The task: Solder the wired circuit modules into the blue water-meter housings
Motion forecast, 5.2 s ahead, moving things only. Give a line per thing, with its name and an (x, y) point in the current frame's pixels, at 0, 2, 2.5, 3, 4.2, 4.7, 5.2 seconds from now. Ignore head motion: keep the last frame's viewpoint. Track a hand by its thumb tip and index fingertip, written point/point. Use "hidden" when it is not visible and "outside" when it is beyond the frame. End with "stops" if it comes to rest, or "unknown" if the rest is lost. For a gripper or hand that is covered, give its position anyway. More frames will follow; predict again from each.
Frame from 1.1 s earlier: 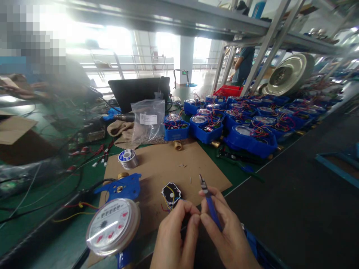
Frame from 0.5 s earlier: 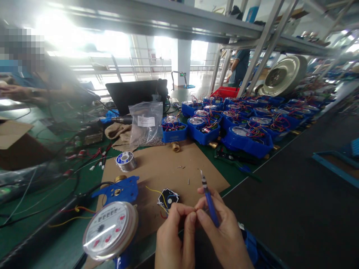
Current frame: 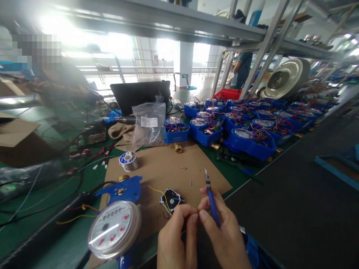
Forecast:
blue-handled cutting pliers: (211, 198) (203, 224) hidden hidden (279, 190) (225, 209) (227, 204)
left hand: (193, 215)/(199, 221) (180, 205)/(183, 215) (181, 203)/(181, 206) (184, 211)/(186, 209) (180, 207)/(182, 212) (162, 251)/(155, 236) (165, 254)/(168, 238)
right hand: (200, 209)/(195, 209) (228, 215)/(211, 219) unknown

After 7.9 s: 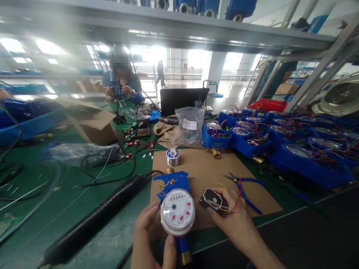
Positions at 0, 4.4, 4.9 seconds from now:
black wired circuit module: (214, 202) (210, 178) (210, 178)
water meter body with white dial: (178, 210) (179, 217) (179, 217)
blue plastic meter housing: hidden outside (79, 191)
left hand: (170, 226)/(158, 206) outside unknown

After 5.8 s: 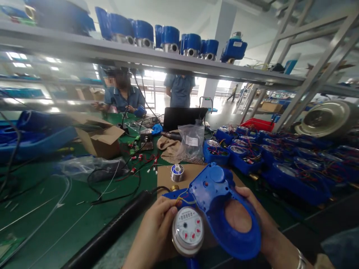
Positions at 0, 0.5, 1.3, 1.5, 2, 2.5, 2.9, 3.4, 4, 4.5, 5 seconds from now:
blue plastic meter housing: (223, 208) (208, 192) (192, 185) (188, 184) (183, 188) (177, 189) (170, 200) (165, 209) (170, 211) stops
left hand: (178, 206)/(185, 209) (176, 196)/(183, 194) (172, 193)/(177, 191) (172, 195)/(177, 191) (167, 196)/(172, 199) (167, 197)/(164, 198) (164, 203)/(157, 199) (169, 214)/(154, 216) (166, 214)/(152, 211) (167, 209)/(156, 209) (160, 214)/(153, 208)
right hand: (231, 188)/(216, 187) (206, 172)/(197, 182) (185, 165)/(176, 187) (179, 167)/(174, 187) (175, 172)/(170, 190) (158, 179)/(177, 155) (153, 203)/(172, 160) (160, 220)/(174, 176) (177, 195)/(181, 195) (178, 193)/(181, 195) (180, 198)/(183, 199)

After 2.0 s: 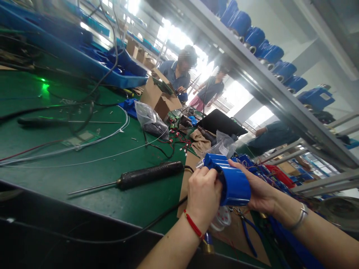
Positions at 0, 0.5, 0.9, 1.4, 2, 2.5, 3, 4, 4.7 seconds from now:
blue plastic meter housing: (229, 181) (219, 178) (216, 182) (219, 185) (212, 189) (213, 190) (214, 191) (219, 196) (225, 195)
left hand: (215, 178)/(219, 182) (215, 178)/(210, 177) (219, 181)/(203, 174) (212, 192)/(194, 185) (204, 189)/(192, 180) (210, 186)/(195, 181) (204, 187)/(193, 179) (211, 195)/(195, 184) (207, 193)/(192, 184)
right hand: (225, 164)/(214, 175) (216, 161)/(226, 153) (213, 175)/(222, 154) (221, 190)/(228, 167) (230, 183)/(227, 184) (229, 181)/(226, 185) (231, 185)/(229, 188) (234, 196)/(233, 194) (233, 191)/(233, 191)

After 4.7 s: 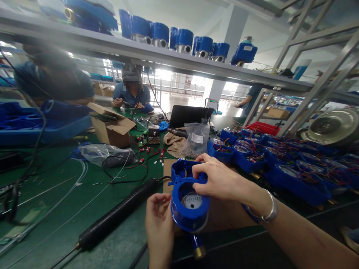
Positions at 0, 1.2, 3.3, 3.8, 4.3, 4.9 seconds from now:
water meter body with white dial: (192, 204) (192, 204) hidden hidden (196, 214) (196, 215)
blue plastic meter housing: (189, 194) (193, 200) hidden hidden (191, 204) (192, 205)
left hand: (175, 200)/(163, 197) (195, 182)/(192, 185) unknown
right hand: (195, 184)/(196, 184) (194, 174)/(195, 180) unknown

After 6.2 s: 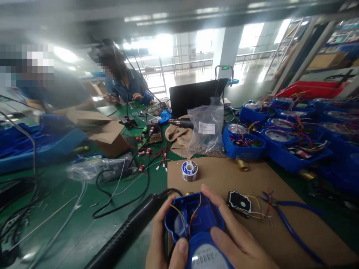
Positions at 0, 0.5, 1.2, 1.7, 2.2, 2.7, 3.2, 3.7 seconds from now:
black wired circuit module: (240, 203) (240, 203) (252, 210) (227, 223) (254, 244) (196, 214) (200, 212) (201, 214)
blue plastic meter housing: (197, 232) (200, 241) (200, 241) (200, 241) (201, 241) (202, 241) stops
right hand: (210, 223)/(203, 191) (258, 223)/(261, 202) (258, 229)/(250, 193) (235, 202)/(217, 172) unknown

